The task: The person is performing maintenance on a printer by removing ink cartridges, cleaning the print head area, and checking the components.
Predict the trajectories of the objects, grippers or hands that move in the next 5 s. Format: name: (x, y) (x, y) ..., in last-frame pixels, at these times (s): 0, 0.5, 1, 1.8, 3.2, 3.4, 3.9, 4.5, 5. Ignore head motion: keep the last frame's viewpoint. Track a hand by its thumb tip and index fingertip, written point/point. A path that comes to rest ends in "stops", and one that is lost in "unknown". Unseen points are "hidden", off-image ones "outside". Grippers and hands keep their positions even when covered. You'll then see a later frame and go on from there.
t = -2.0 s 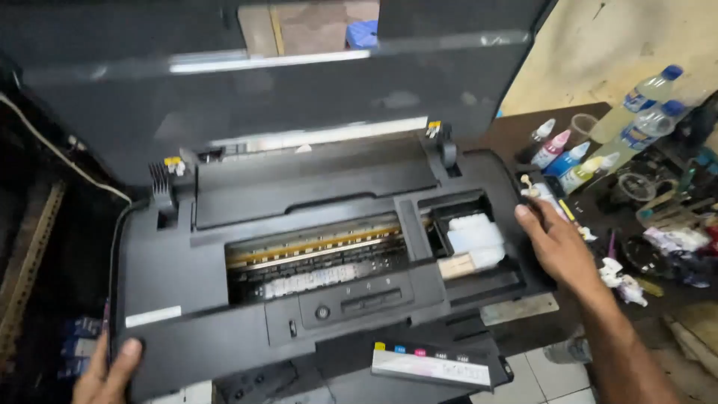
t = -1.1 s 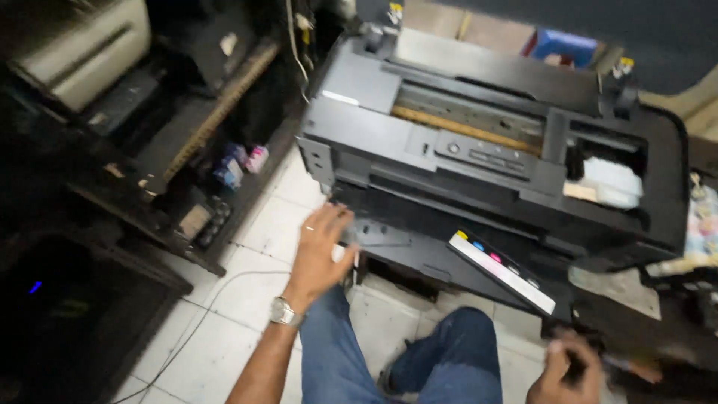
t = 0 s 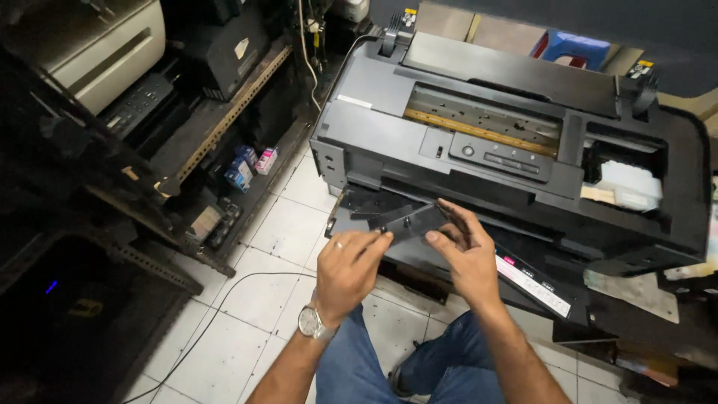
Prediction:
small black plastic cover panel: (408, 223) (396, 236) (487, 281) (626, 332) (645, 284) (644, 278) (626, 291) (635, 263) (636, 260)
left hand: (383, 243)/(393, 236) (391, 263)/(402, 261) (490, 296)/(492, 276) (597, 349)/(639, 342) (397, 371)/(401, 365) stops
right hand: (430, 233)/(445, 203) (426, 222)/(424, 205) (512, 254)/(517, 249) (609, 345)/(670, 347) (637, 270)/(702, 270) (636, 264)/(701, 267) (617, 279)/(680, 280) (613, 258)/(700, 261) (619, 259)/(693, 256)

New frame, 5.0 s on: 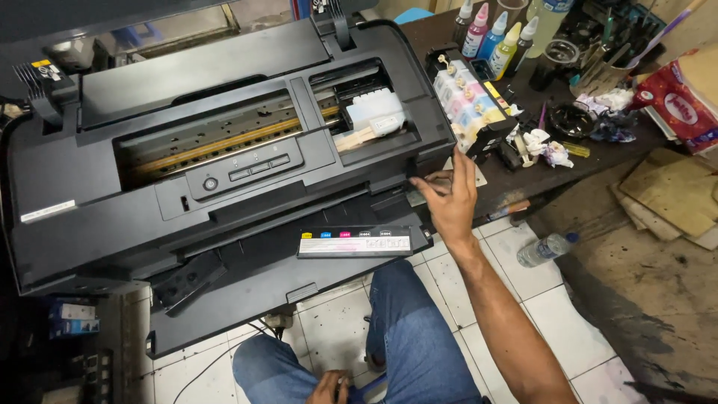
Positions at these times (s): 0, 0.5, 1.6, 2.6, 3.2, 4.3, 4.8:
small black plastic cover panel: (432, 166) (433, 169) (437, 172) (444, 195) (437, 199) (435, 164) (434, 159)
left hand: (345, 381)/(350, 376) (342, 340)/(346, 326) (424, 180)/(426, 163) (433, 218)/(440, 213) (421, 258)/(426, 242) (425, 181)/(414, 162) outside
right hand: (415, 181)/(453, 147) (422, 186)/(456, 148) (426, 186)/(440, 173) (449, 207)/(453, 177) (427, 207)/(445, 189) (438, 175)/(455, 155) (436, 177)/(451, 138)

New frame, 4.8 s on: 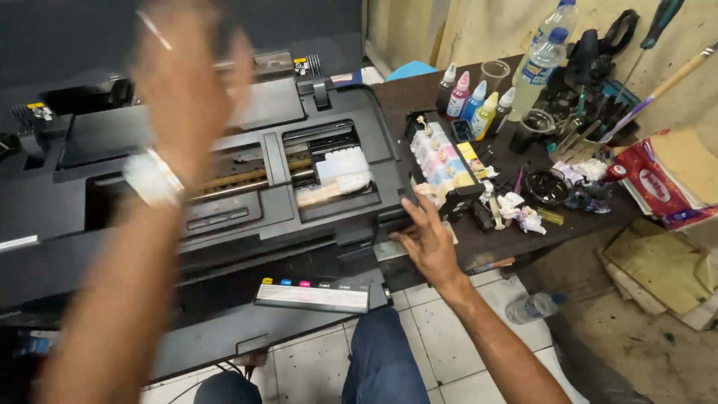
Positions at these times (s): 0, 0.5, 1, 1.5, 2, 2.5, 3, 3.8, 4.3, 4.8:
gray printer lid: (123, 39) (219, 23) (171, 180) (178, 194) stops
small black plastic cover panel: (393, 219) (396, 224) (400, 216) (398, 221) (399, 227) (385, 230) (390, 228) (402, 230) stops
left hand: (235, 35)/(214, 18) outside (243, 238)/(224, 207) (247, 255)/(224, 217) (241, 259)/(227, 217) (351, 267)/(353, 250) (373, 242)/(368, 237) (376, 238)/(379, 230) (374, 238)/(382, 232) (377, 238)/(388, 228)
right hand: (397, 235)/(407, 202) (400, 233)/(406, 204) (394, 237)/(412, 203) (396, 236)/(413, 205) (400, 237)/(409, 221) (394, 243)/(405, 223) (394, 242)/(408, 224) (400, 241)/(411, 223) stops

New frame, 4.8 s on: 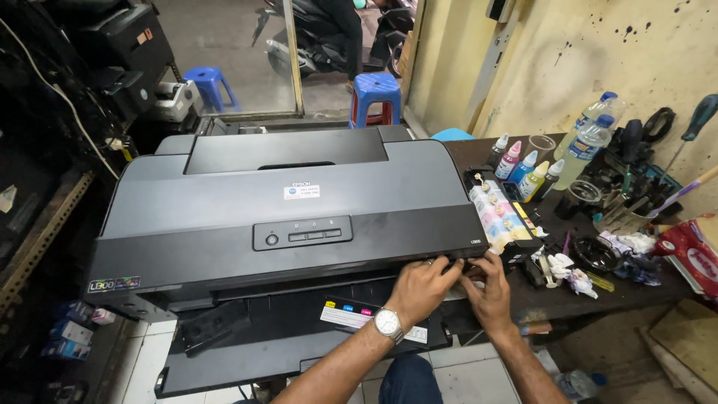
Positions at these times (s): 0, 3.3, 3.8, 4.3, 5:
right hand: (462, 275)/(475, 259) (453, 282)/(478, 259) stops

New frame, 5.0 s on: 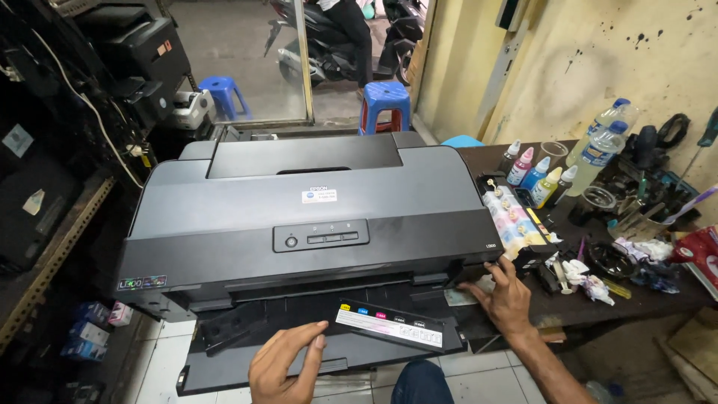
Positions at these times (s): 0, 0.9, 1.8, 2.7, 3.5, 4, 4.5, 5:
left hand: (320, 337)/(324, 325) (294, 344)/(300, 334) (282, 344)/(290, 332) (273, 344)/(280, 332) (277, 346)/(283, 333) (278, 346)/(286, 335) (306, 332)/(314, 319) (345, 241)/(351, 246)

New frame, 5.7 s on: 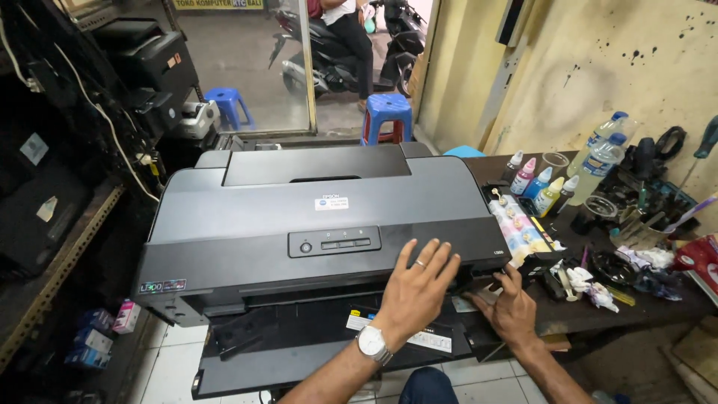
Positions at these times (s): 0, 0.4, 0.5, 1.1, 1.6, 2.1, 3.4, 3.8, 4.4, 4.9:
left hand: (440, 278)/(456, 257) (433, 274)/(453, 255) (434, 271)/(453, 254) (436, 270)/(455, 256) (437, 270)/(455, 256) (439, 268)/(455, 256) (439, 268)/(457, 256) (439, 268)/(456, 256) (440, 267)/(457, 256) (459, 287)/(473, 272)

